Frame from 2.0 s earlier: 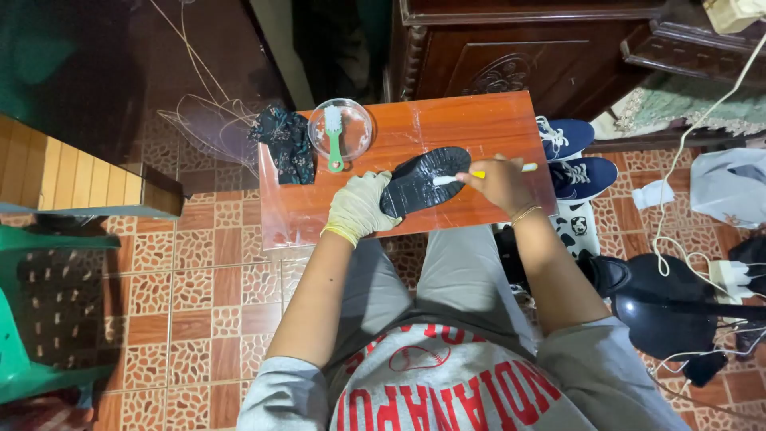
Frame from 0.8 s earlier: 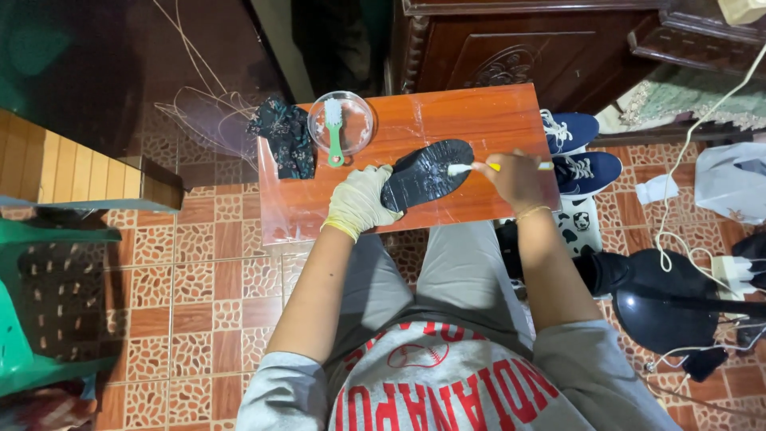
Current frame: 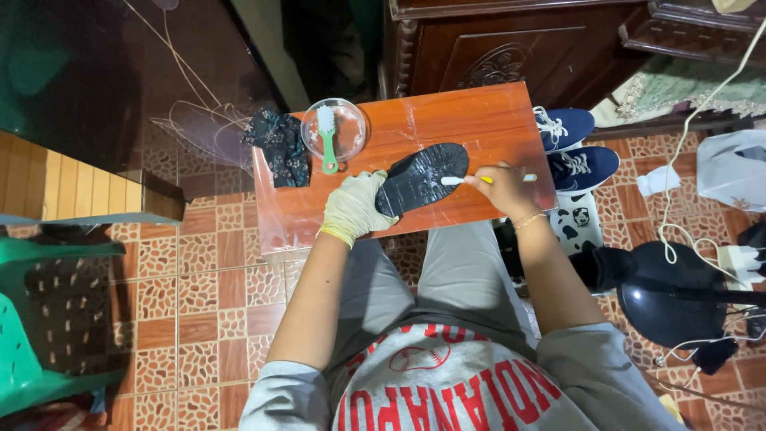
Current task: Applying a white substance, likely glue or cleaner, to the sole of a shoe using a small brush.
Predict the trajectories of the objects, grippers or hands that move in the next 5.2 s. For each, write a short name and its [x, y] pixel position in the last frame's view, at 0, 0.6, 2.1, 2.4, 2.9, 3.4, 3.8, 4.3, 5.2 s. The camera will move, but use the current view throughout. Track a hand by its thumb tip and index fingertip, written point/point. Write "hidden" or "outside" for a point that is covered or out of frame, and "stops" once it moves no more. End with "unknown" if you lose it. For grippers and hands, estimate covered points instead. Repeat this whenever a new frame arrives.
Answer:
yellow and white toothbrush: [488, 180] [505, 168] [501, 170] [506, 167] [509, 172] [493, 168] [501, 161] [486, 164] [468, 175]
right hand: [467, 179]/[475, 182] [480, 161]/[488, 168] [478, 164]/[484, 168] [484, 158]/[492, 164] [489, 160]/[495, 169] [473, 164]/[478, 168] [481, 153]/[486, 160] [464, 160]/[471, 165] [443, 170]/[455, 179]

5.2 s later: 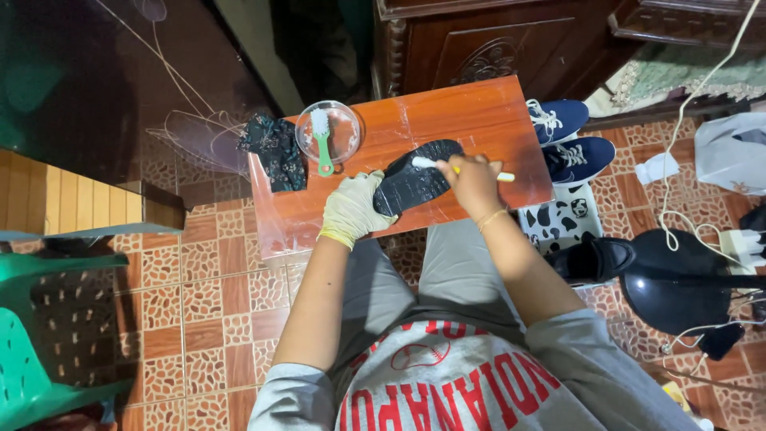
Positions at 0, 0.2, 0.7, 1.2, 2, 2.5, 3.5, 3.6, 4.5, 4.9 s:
yellow and white toothbrush: [462, 170] [466, 187] [465, 183] [481, 168] [460, 180] [463, 150] [457, 165] [476, 152] [453, 165] [484, 151]
right hand: [437, 166]/[449, 175] [444, 184]/[455, 188] [442, 183]/[451, 185] [459, 165]/[464, 167] [437, 180]/[446, 186] [442, 145]/[448, 151] [433, 161]/[444, 170] [459, 147]/[462, 153] [429, 160]/[440, 169] [467, 138]/[472, 151]

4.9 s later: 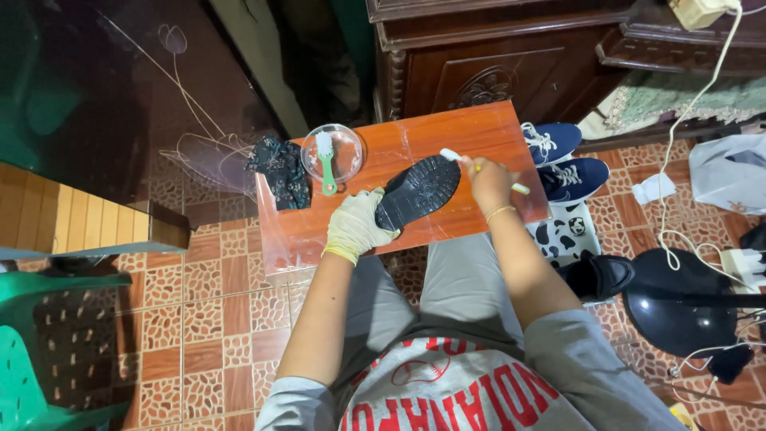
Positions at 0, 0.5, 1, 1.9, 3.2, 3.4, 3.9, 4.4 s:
yellow and white toothbrush: [482, 170] [488, 179] [486, 185] [477, 196] [476, 206] [462, 221] [452, 231] [455, 214]
right hand: [466, 157]/[471, 170] [473, 168]/[479, 179] [484, 190]/[487, 181] [473, 205]/[470, 181] [482, 214]/[475, 195] [467, 238]/[461, 220] [459, 246]/[449, 222] [462, 226]/[454, 207]

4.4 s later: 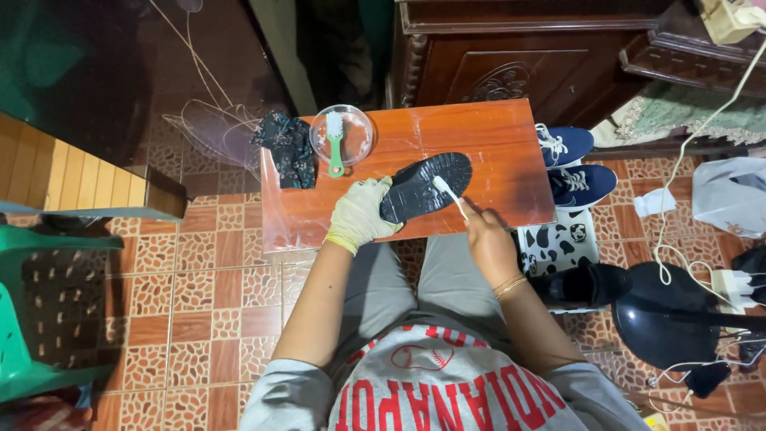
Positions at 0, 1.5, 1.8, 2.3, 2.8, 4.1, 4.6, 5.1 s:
yellow and white toothbrush: [462, 210] [461, 157] [455, 172] [439, 184] [473, 183] [474, 195] stops
right hand: [467, 222]/[461, 202] [438, 161]/[459, 162] [431, 177]/[452, 175] [419, 186]/[439, 187] [452, 183]/[474, 188] [454, 192]/[472, 197] [460, 185]/[469, 195] [459, 187]/[469, 195]

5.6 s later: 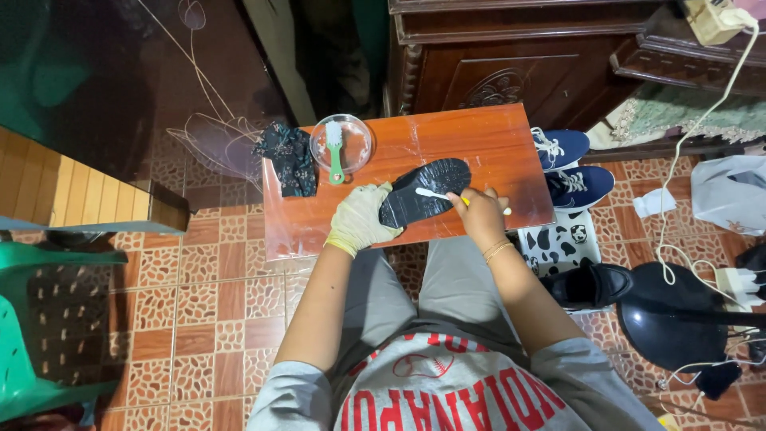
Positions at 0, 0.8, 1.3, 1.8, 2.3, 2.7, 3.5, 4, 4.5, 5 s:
yellow and white toothbrush: [463, 200] [462, 190] [486, 184] [485, 181] [503, 188] [474, 209] [510, 197] [495, 208] [484, 200] [486, 195]
right hand: [449, 197]/[462, 204] [449, 181]/[457, 191] [473, 174]/[480, 187] [474, 176]/[479, 183] [485, 177]/[499, 190] [460, 205]/[472, 209] [499, 188]/[512, 200] [480, 201]/[490, 209] [469, 198]/[480, 202] [469, 194]/[481, 198]

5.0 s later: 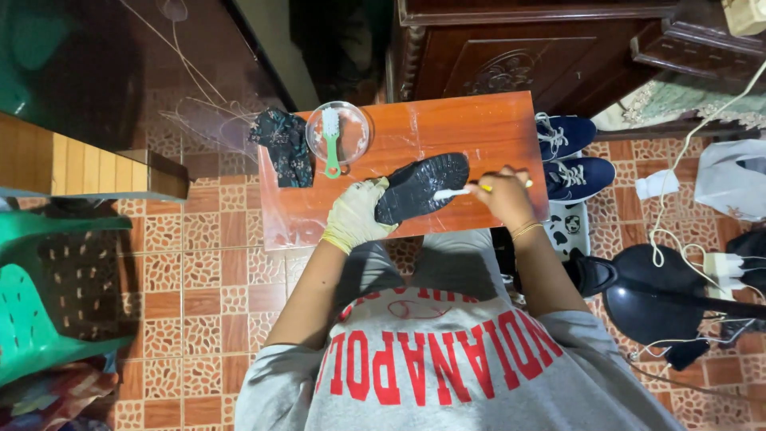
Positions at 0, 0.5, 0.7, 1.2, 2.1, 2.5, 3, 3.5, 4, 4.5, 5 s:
black shoe: [421, 188] [420, 189] [417, 188] [409, 183] [401, 192] [399, 191] [407, 184] stops
yellow and white toothbrush: [483, 189] [482, 181] [479, 180] [446, 187] [418, 159] [417, 167] [398, 170] [391, 167] [400, 153] [392, 177] [412, 185]
left hand: [393, 221]/[383, 198] [390, 223]/[385, 189] [388, 225]/[382, 194] [394, 224]/[358, 179] [390, 225]/[365, 197] [388, 224]/[363, 195] [389, 219]/[365, 177] [384, 218]/[361, 194] [392, 217]/[365, 192] stops
right hand: [467, 188]/[479, 191] [463, 183]/[478, 185] [458, 177]/[476, 183] [427, 191]/[447, 190] [399, 163]/[419, 162] [398, 173]/[415, 166] [378, 186]/[393, 172] [376, 187]/[391, 170] [383, 170]/[401, 152] [374, 192]/[391, 178] [396, 199]/[412, 187]

